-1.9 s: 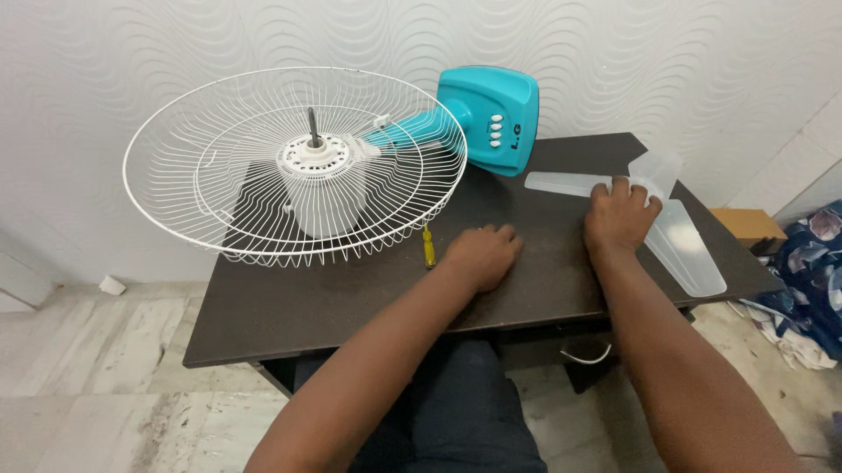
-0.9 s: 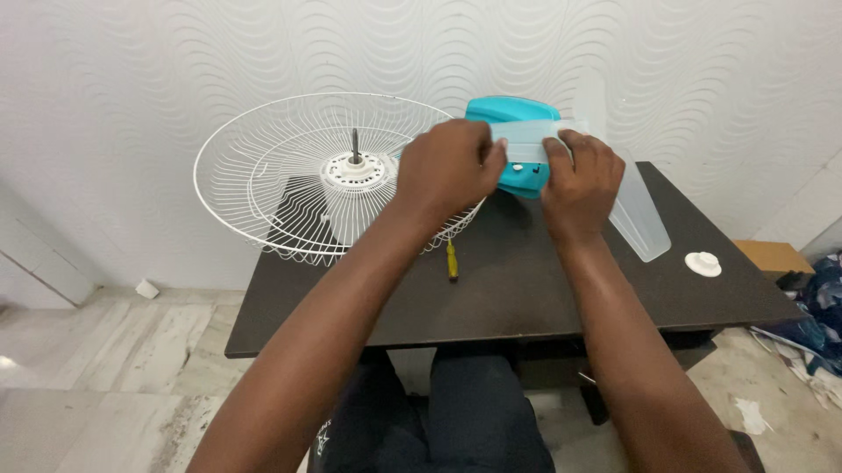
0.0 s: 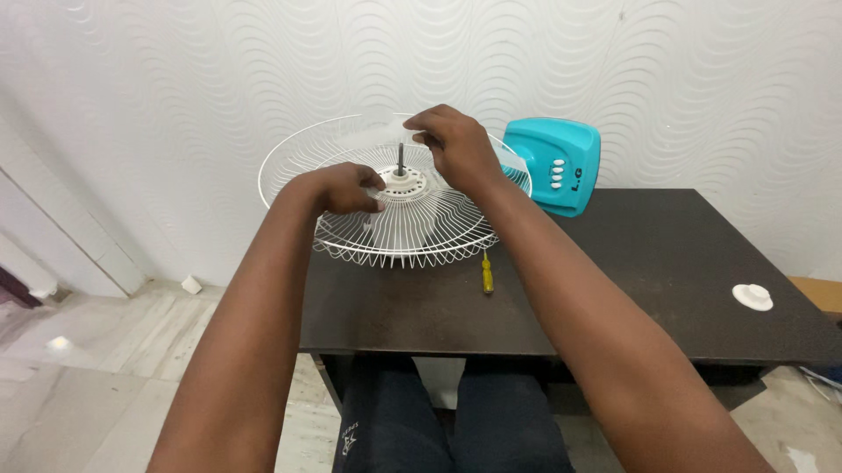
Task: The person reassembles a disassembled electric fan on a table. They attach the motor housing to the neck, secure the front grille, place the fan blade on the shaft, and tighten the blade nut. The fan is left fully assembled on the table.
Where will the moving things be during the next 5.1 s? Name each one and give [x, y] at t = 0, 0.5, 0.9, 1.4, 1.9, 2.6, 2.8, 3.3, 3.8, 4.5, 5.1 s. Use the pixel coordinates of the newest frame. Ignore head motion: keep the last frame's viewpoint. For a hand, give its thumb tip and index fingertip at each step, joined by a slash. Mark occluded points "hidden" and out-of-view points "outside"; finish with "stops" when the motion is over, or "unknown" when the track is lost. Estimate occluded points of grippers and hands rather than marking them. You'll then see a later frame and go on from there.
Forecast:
translucent three-blade fan propeller: [410, 129] [398, 140] [388, 145] [387, 152] [398, 154] [398, 154] [399, 152] [395, 154] [399, 153] [403, 153] [400, 160]
left hand: [378, 210]/[377, 185] [380, 214]/[379, 185] [361, 201]/[364, 183] [356, 149]/[351, 171] [383, 171]/[360, 171] [403, 183]/[362, 187] [409, 181]/[365, 189] [405, 232]/[364, 179] [406, 236]/[372, 179] [421, 222]/[416, 205] [489, 210]/[479, 198]
right hand: [416, 138]/[407, 123] [411, 148]/[391, 139] [409, 158]/[392, 136] [414, 183]/[387, 150] [430, 173]/[411, 146] [433, 209]/[424, 142] [438, 192]/[432, 156] [449, 167]/[450, 145] [430, 171]/[450, 149] [440, 176]/[443, 155] [508, 153]/[514, 157]

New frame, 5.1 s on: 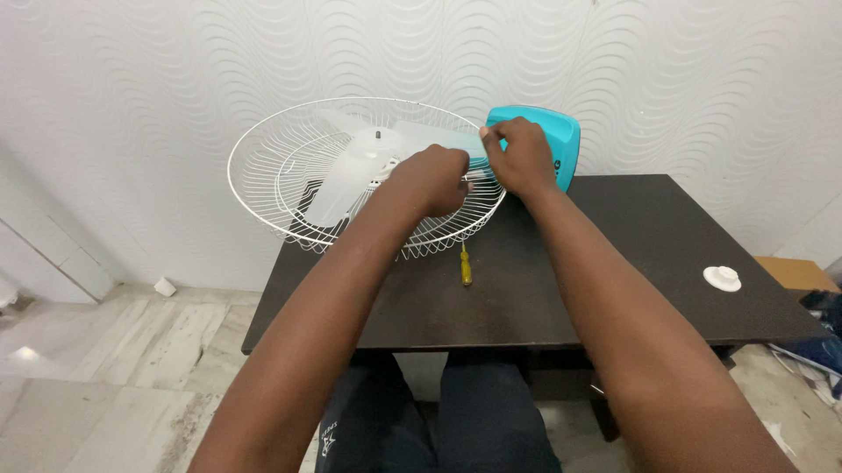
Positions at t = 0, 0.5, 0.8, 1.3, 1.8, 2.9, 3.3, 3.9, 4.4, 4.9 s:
translucent three-blade fan propeller: [378, 142] [378, 142] [378, 142] [378, 142] [378, 142] [377, 142] [376, 149] [360, 157] [363, 153] [365, 151]
white plastic blade nut: [722, 277] [722, 277] [722, 277] [624, 236] [545, 202] [393, 126] [361, 126] [351, 138] stops
left hand: [466, 190]/[456, 179] [563, 251]/[560, 239] [550, 273]/[544, 263] [549, 275]/[540, 258] [551, 205]/[541, 188] [376, 141]/[373, 124] [378, 150]/[364, 116] [361, 157]/[357, 122] [362, 153]/[356, 129] [364, 153]/[360, 129]
right hand: [484, 133]/[491, 137] [584, 227]/[594, 231] [640, 241]/[667, 234] [596, 244]/[609, 238] [557, 188]/[556, 206] [398, 117]/[408, 109] [371, 126]/[379, 109] [363, 133]/[372, 121] [366, 134]/[367, 127] [362, 141]/[375, 130]

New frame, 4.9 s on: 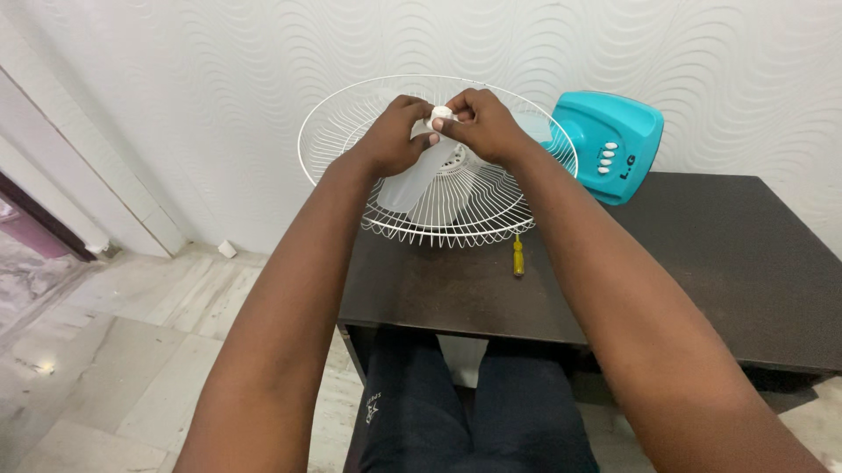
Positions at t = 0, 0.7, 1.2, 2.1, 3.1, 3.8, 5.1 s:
left hand: [436, 139]/[435, 113] [443, 146]/[433, 114] [443, 146]/[428, 114] [441, 148]/[427, 96] [441, 147]/[431, 109] stops
right hand: [436, 126]/[449, 115] [449, 138]/[451, 113] [453, 138]/[457, 111] [445, 114]/[449, 114] [451, 124]/[447, 107] [454, 128]/[451, 110] [455, 121]/[457, 106]

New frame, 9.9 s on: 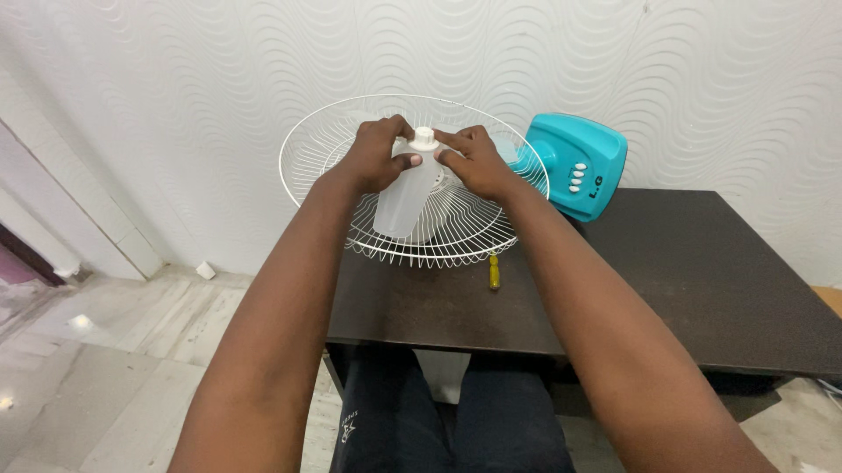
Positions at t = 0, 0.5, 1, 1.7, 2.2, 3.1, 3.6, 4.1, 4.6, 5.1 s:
left hand: [418, 163]/[410, 138] [417, 164]/[414, 133] [419, 162]/[415, 129] [420, 160]/[416, 131] [421, 160]/[414, 135] [426, 148]/[411, 136] [434, 139]/[415, 128] [443, 134]/[415, 133] [443, 133]/[430, 124] [445, 132]/[422, 130]

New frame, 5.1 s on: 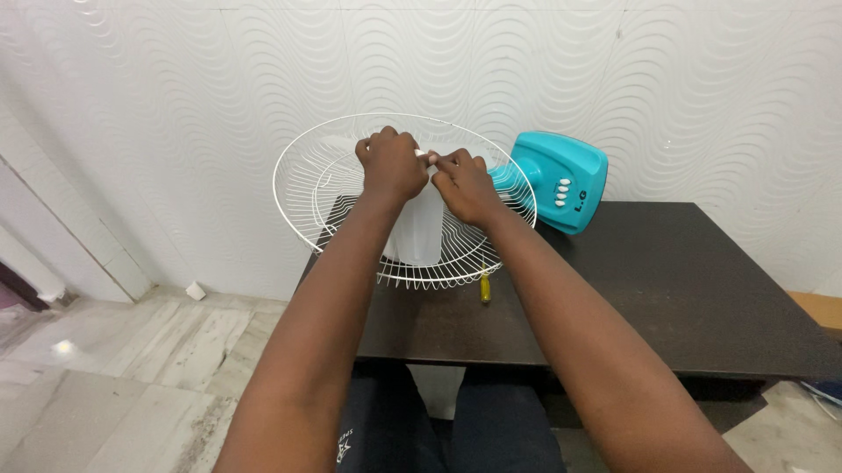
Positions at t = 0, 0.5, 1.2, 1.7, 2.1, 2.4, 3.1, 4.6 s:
translucent three-blade fan propeller: [424, 171] [422, 172] [425, 173] [420, 176] [425, 176] [427, 177] [420, 177] [406, 175]
white plastic blade nut: [421, 154] [420, 153] [421, 161] [422, 167] [425, 165] [424, 165] [422, 166] [405, 165]
left hand: [433, 157]/[411, 156] [433, 158]/[414, 154] [432, 163]/[413, 159] [427, 162]/[413, 158] [428, 166]/[411, 158] [431, 164]/[419, 160] [423, 163]/[416, 157] [404, 246]/[392, 231]
right hand: [439, 177]/[432, 158] [444, 173]/[436, 160] [446, 172]/[434, 158] [450, 177]/[434, 159] [448, 175]/[434, 159] [448, 173]/[437, 159] [448, 177]/[435, 163] [452, 183]/[452, 177]

